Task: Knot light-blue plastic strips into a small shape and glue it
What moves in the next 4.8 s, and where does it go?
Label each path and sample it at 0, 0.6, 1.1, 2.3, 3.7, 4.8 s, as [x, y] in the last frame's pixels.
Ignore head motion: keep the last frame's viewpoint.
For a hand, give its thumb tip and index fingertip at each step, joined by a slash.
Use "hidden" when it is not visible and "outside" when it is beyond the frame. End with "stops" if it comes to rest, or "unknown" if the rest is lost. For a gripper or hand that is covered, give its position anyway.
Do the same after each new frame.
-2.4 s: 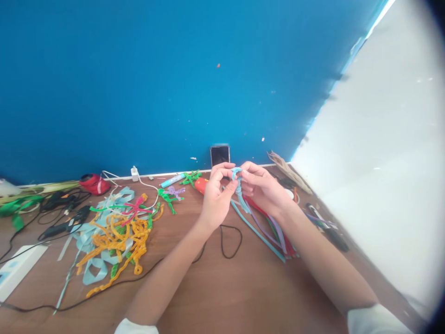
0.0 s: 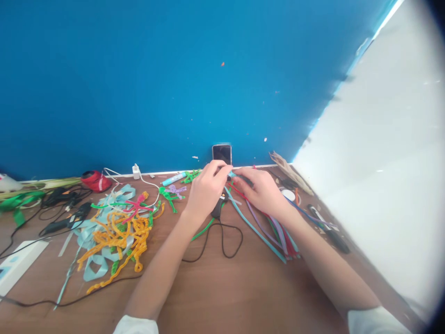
light-blue twisted strip figure: [234, 176] [231, 176] [232, 177] [229, 174] [223, 189] [236, 173]
left hand: [224, 174]/[231, 169] [223, 177]/[229, 173] [225, 177]/[231, 175] [222, 173]/[225, 168] [209, 161]/[244, 172] [235, 172]/[233, 174]
right hand: [235, 179]/[229, 177] [236, 179]/[234, 179] [236, 180]/[234, 180] [234, 179]/[232, 181] [225, 195]/[227, 201] [239, 174]/[244, 193]

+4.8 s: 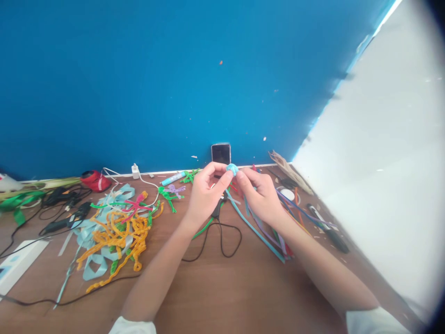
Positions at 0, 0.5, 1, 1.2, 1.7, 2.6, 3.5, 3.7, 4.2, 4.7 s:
light-blue twisted strip figure: [234, 173] [234, 192] [235, 195] [237, 197] [235, 194] [234, 188] [236, 195] stops
left hand: [232, 172]/[231, 174] [233, 175]/[233, 176] [235, 176]/[234, 179] [235, 177]/[229, 183] [235, 174]/[233, 176] [235, 171]/[237, 176] [230, 178]/[229, 184] [229, 180]/[228, 186] [230, 182]/[238, 176] [233, 182]/[237, 182]
right hand: [236, 174]/[242, 193] [237, 177]/[232, 176] [237, 176]/[233, 178] [235, 177]/[231, 180] [239, 171]/[239, 176] [235, 173]/[238, 177] [234, 175]/[240, 185] [234, 177]/[239, 186] [235, 179]/[241, 187] [236, 180]/[242, 189]

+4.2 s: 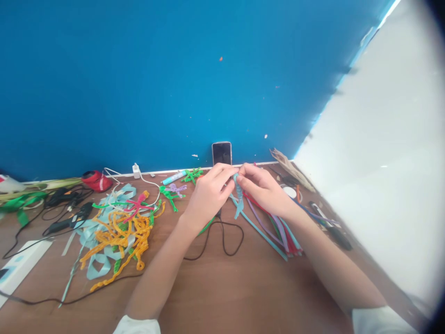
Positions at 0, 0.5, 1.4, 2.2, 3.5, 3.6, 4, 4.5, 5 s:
left hand: [231, 180]/[239, 174] [234, 180]/[239, 181] [229, 180]/[233, 179] [235, 177]/[236, 173] [238, 179]/[236, 177] [239, 181]/[234, 178] [239, 183]/[229, 183] [236, 180]/[229, 180] [237, 176]/[237, 172]
right hand: [237, 177]/[243, 186] [238, 179]/[244, 188] [236, 182]/[239, 188] [239, 178]/[240, 184] [237, 178]/[241, 186] [235, 179]/[240, 187] [234, 181]/[239, 189] [232, 181]/[236, 186] [239, 172]/[243, 175]

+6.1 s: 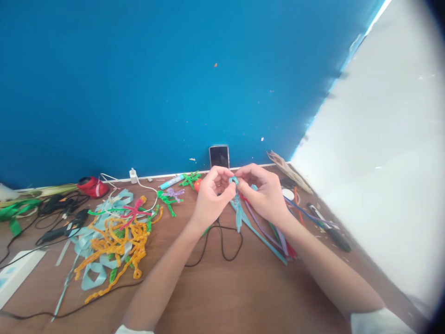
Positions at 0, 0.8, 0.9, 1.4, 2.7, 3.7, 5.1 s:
light-blue twisted strip figure: [236, 199] [234, 190] [233, 189] [242, 184] [241, 185] [178, 170] [165, 158]
black hot glue gun: [218, 208] [218, 208] [218, 208] hidden hidden [217, 200] [230, 158]
left hand: [237, 182]/[232, 178] [230, 178]/[229, 180] [230, 178]/[228, 180] [237, 177]/[237, 181] [241, 180]/[247, 178] [180, 155]/[186, 163] [169, 151]/[177, 161]
right hand: [239, 182]/[235, 181] [238, 178]/[233, 177] [236, 178]/[235, 175] [245, 175]/[241, 175] [243, 173]/[246, 172] [220, 206]/[223, 190] [236, 167]/[232, 164]

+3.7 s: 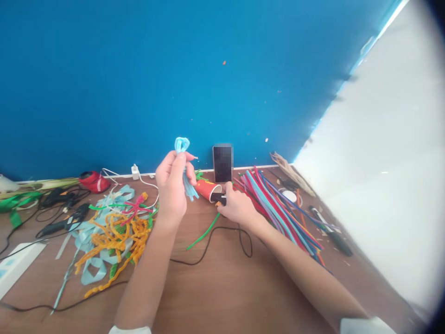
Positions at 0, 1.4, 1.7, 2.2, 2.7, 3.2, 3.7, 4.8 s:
light-blue twisted strip figure: [184, 167] [171, 154] [188, 162] [194, 162] [201, 163] [205, 172] stops
black hot glue gun: [220, 199] [236, 157] [240, 160] [244, 159] [245, 158] [240, 162] stops
left hand: [186, 152]/[192, 161] [175, 147]/[183, 158] [191, 165]/[193, 172] [193, 167]/[191, 182] [205, 167]/[204, 180] [213, 173]/[209, 175] [207, 171]/[206, 172] [208, 171]/[208, 174]
right hand: [222, 205]/[225, 189] [241, 166]/[236, 163] [243, 171]/[234, 169] [243, 171]/[234, 176] [236, 170]/[236, 178] [233, 173]/[232, 178] [232, 173]/[227, 174] [231, 173]/[232, 180]

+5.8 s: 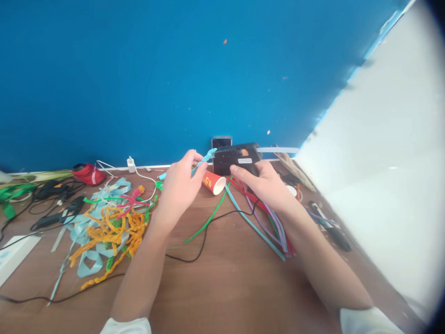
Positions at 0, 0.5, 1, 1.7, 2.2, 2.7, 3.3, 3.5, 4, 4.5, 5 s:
right hand: [231, 167]/[229, 170] [231, 166]/[237, 178] [232, 166]/[238, 177] [231, 167]/[228, 169] [231, 167]/[231, 171] [233, 165]/[239, 177] [234, 165]/[241, 176] [233, 165]/[242, 178] [233, 166]/[234, 174] [234, 166]/[238, 176] [234, 165]/[243, 178]

